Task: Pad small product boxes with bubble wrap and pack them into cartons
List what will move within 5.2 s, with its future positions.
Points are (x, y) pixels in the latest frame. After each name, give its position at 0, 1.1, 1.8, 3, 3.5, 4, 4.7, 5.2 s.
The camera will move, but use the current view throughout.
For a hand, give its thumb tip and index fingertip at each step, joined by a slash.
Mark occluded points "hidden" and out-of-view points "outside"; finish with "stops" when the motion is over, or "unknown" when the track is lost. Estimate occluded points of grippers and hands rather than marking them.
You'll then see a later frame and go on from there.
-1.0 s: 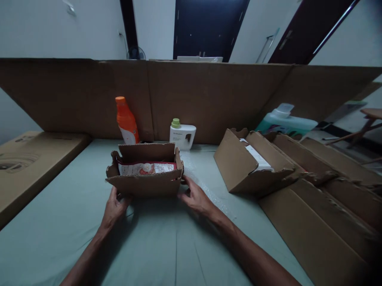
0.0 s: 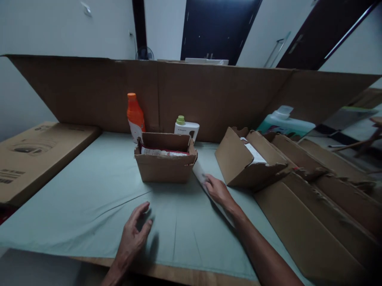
long bubble wrap strip: (209, 191) (173, 214) (173, 214) (169, 228) (166, 204) (168, 207) (167, 204) (164, 207)
left hand: (151, 218)/(148, 204) (129, 196)/(121, 185) (143, 173)/(138, 161) (146, 283)/(161, 241) (156, 221)/(154, 199) (155, 242)/(157, 220) (158, 232)/(159, 213) (154, 217)/(155, 205)
right hand: (206, 184)/(200, 177) (191, 184)/(189, 176) (194, 176)/(192, 171) (190, 259)/(182, 249) (183, 240)/(175, 225) (175, 234)/(168, 231) (172, 230)/(166, 222) (172, 227)/(163, 218)

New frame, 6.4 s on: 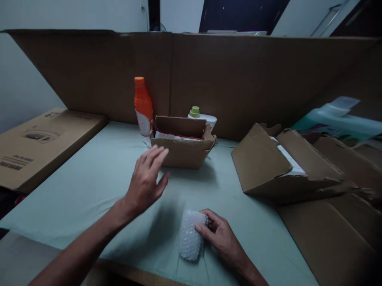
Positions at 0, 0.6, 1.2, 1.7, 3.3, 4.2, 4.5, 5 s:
open cardboard carton with red-and-white pouch: (181, 144) (173, 163) (159, 194) (152, 185) (300, 268) (304, 235) stops
long bubble wrap strip: (192, 234) (229, 228) (158, 197) (152, 192) hidden hidden hidden hidden
small bubble wrap piece: hidden hidden hidden hidden (198, 156) (198, 156) (198, 156) (177, 147)
left hand: (165, 171)/(169, 151) (149, 173)/(156, 176) (115, 215)/(124, 212) (111, 210)/(92, 191) (239, 259)/(229, 212) outside (160, 206)/(167, 197) (151, 192)/(157, 186)
right hand: (194, 224)/(196, 225) (236, 220)/(235, 218) (162, 185)/(154, 189) (199, 175)/(191, 166) unknown

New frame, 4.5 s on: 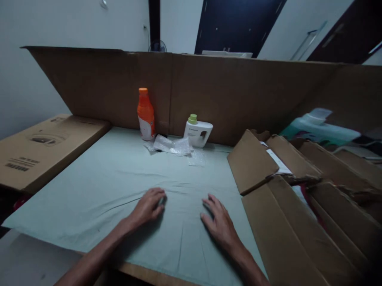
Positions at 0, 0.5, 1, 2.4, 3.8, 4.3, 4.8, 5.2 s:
long bubble wrap strip: hidden hidden hidden hidden hidden hidden (264, 165) (176, 167)
small bubble wrap piece: (196, 158) (176, 151) (170, 140) hidden hidden hidden hidden hidden
left hand: (160, 207)/(167, 198) (152, 194)/(157, 188) (151, 193)/(157, 187) (201, 250)/(204, 240) unknown
right hand: (203, 212)/(201, 201) (171, 154)/(177, 146) (165, 147)/(165, 139) unknown

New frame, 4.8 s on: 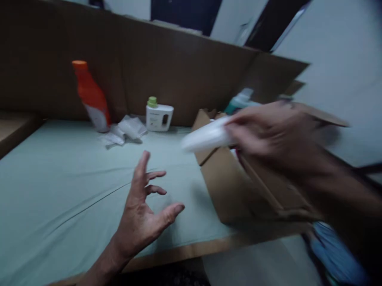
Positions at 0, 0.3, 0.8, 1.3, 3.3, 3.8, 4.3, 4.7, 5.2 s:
long bubble wrap strip: (208, 135) (137, 153) (151, 139) (162, 154) (147, 139) (144, 139) hidden hidden hidden
folded bubble wrap piece: hidden hidden hidden hidden hidden hidden (207, 130) (148, 137) (144, 141)
left hand: (170, 194)/(147, 154) (132, 154)/(125, 144) (158, 169)/(153, 160) (166, 190)/(162, 179) (151, 144)/(148, 134) (147, 147)/(143, 135) (190, 155)/(203, 134) (150, 133)/(145, 125) (157, 139)/(154, 124)
right hand: (228, 130)/(224, 131) (256, 160)/(244, 156) (273, 199)/(267, 197) (255, 164)/(253, 167) (224, 128)/(224, 127) (237, 143)/(234, 143) (237, 128)/(237, 132) (317, 160)/(319, 169) unknown

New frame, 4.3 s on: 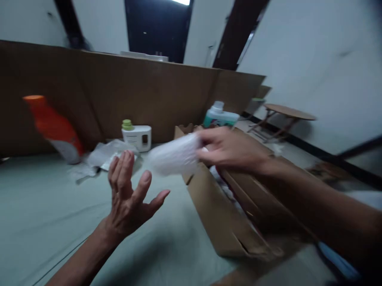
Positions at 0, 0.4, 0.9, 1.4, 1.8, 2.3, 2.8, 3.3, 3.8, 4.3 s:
folded bubble wrap piece: (172, 156) (125, 161) (120, 167) (120, 167) (120, 167) (120, 167) (120, 167) hidden hidden hidden
folded bubble wrap piece: hidden hidden hidden hidden (226, 179) (139, 176) (71, 173) (85, 168) (90, 166) (90, 166)
square folded bubble wrap pad: hidden hidden hidden hidden hidden hidden (130, 193) (125, 193) (90, 150) (114, 160)
left hand: (161, 184)/(153, 171) (126, 157)/(121, 149) (133, 164)/(128, 148) (159, 176)/(165, 161) (219, 187)/(246, 166) unknown
right hand: (202, 151)/(203, 155) (298, 167)/(303, 176) unknown

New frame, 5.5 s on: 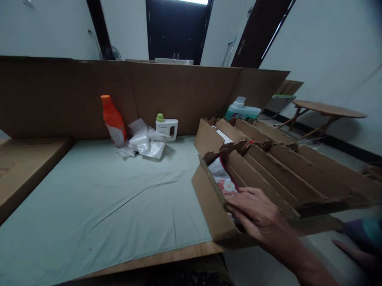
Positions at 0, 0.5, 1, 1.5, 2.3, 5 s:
open cardboard carton with red-and-white pouch: (227, 195) (164, 196) (147, 178) (141, 170) (133, 168) (137, 164)
bubble wrap strip: (155, 132) (155, 132) (155, 132) (155, 132) (186, 189) (177, 209)
square folded bubble wrap pad: (153, 149) (153, 149) (153, 149) (153, 149) (153, 149) (187, 170)
right hand: (231, 204)/(220, 205) (219, 211)/(215, 192) (167, 191)/(165, 172) (173, 150)/(167, 147) (188, 226)/(186, 225) (188, 164)/(189, 157)

